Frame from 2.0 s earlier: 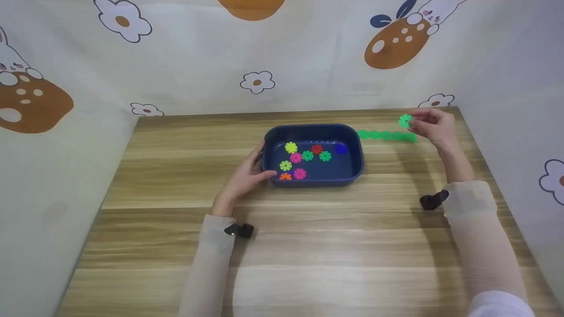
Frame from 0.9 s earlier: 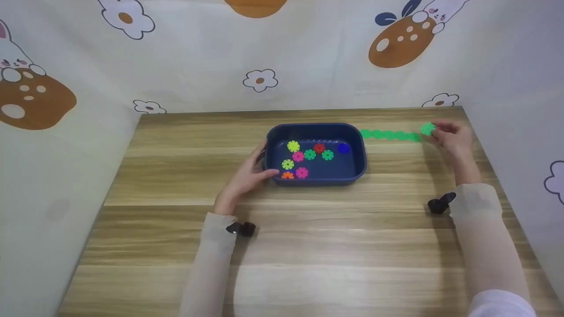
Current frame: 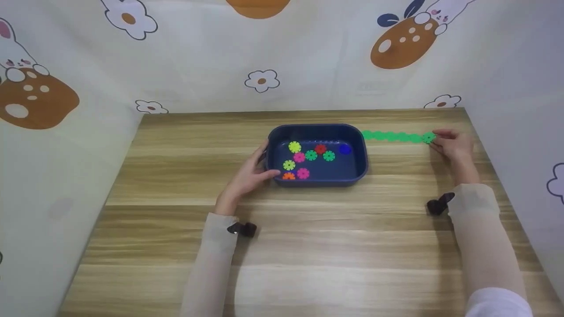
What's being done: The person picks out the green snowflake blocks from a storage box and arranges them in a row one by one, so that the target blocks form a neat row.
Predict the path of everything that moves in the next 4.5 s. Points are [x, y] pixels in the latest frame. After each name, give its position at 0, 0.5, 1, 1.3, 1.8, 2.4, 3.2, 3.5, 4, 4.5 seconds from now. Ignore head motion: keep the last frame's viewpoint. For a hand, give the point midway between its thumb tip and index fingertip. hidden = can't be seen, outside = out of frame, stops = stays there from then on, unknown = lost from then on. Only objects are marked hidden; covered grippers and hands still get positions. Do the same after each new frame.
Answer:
right hand: [429, 138] [432, 137] [432, 135] [427, 131] [416, 128] [395, 124] [345, 128] [326, 135] [311, 147] [308, 156]

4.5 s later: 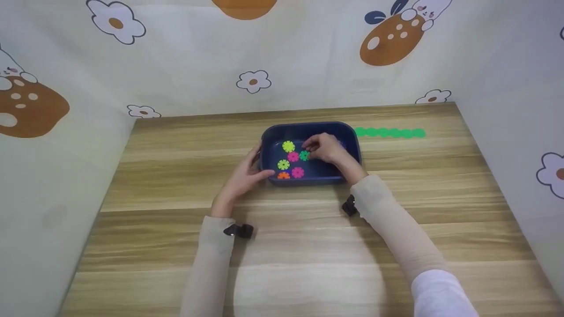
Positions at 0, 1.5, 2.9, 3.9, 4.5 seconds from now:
green snowflake block: [304, 156] [299, 155] [385, 112] [428, 122] [433, 132]
right hand: [302, 155] [298, 154] [387, 112] [428, 123] [432, 133]

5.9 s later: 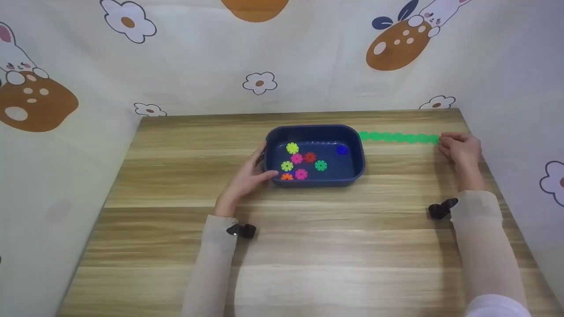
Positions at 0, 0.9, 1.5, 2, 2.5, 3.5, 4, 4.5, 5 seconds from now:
green snowflake block: [321, 166] [321, 166] [321, 166] [321, 166] [321, 166] [315, 166] [312, 165] [312, 157] [331, 143]
right hand: [436, 138] [418, 135] [394, 131] [364, 132] [329, 142] [315, 169] [310, 165] [310, 156] [330, 141]

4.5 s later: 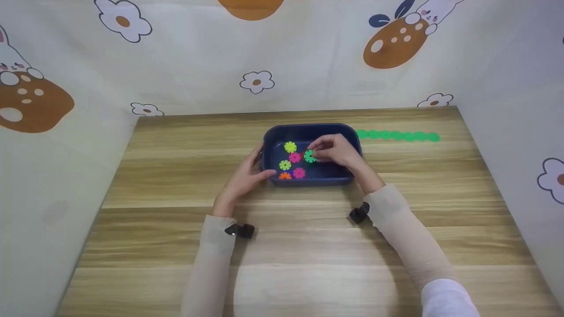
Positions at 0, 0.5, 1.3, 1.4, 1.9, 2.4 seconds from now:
green snowflake block: [310, 156] [329, 142] [402, 120] [410, 121] [442, 128] [448, 136]
right hand: [308, 154] [328, 140] [403, 121] [411, 121] [440, 128] [446, 137]

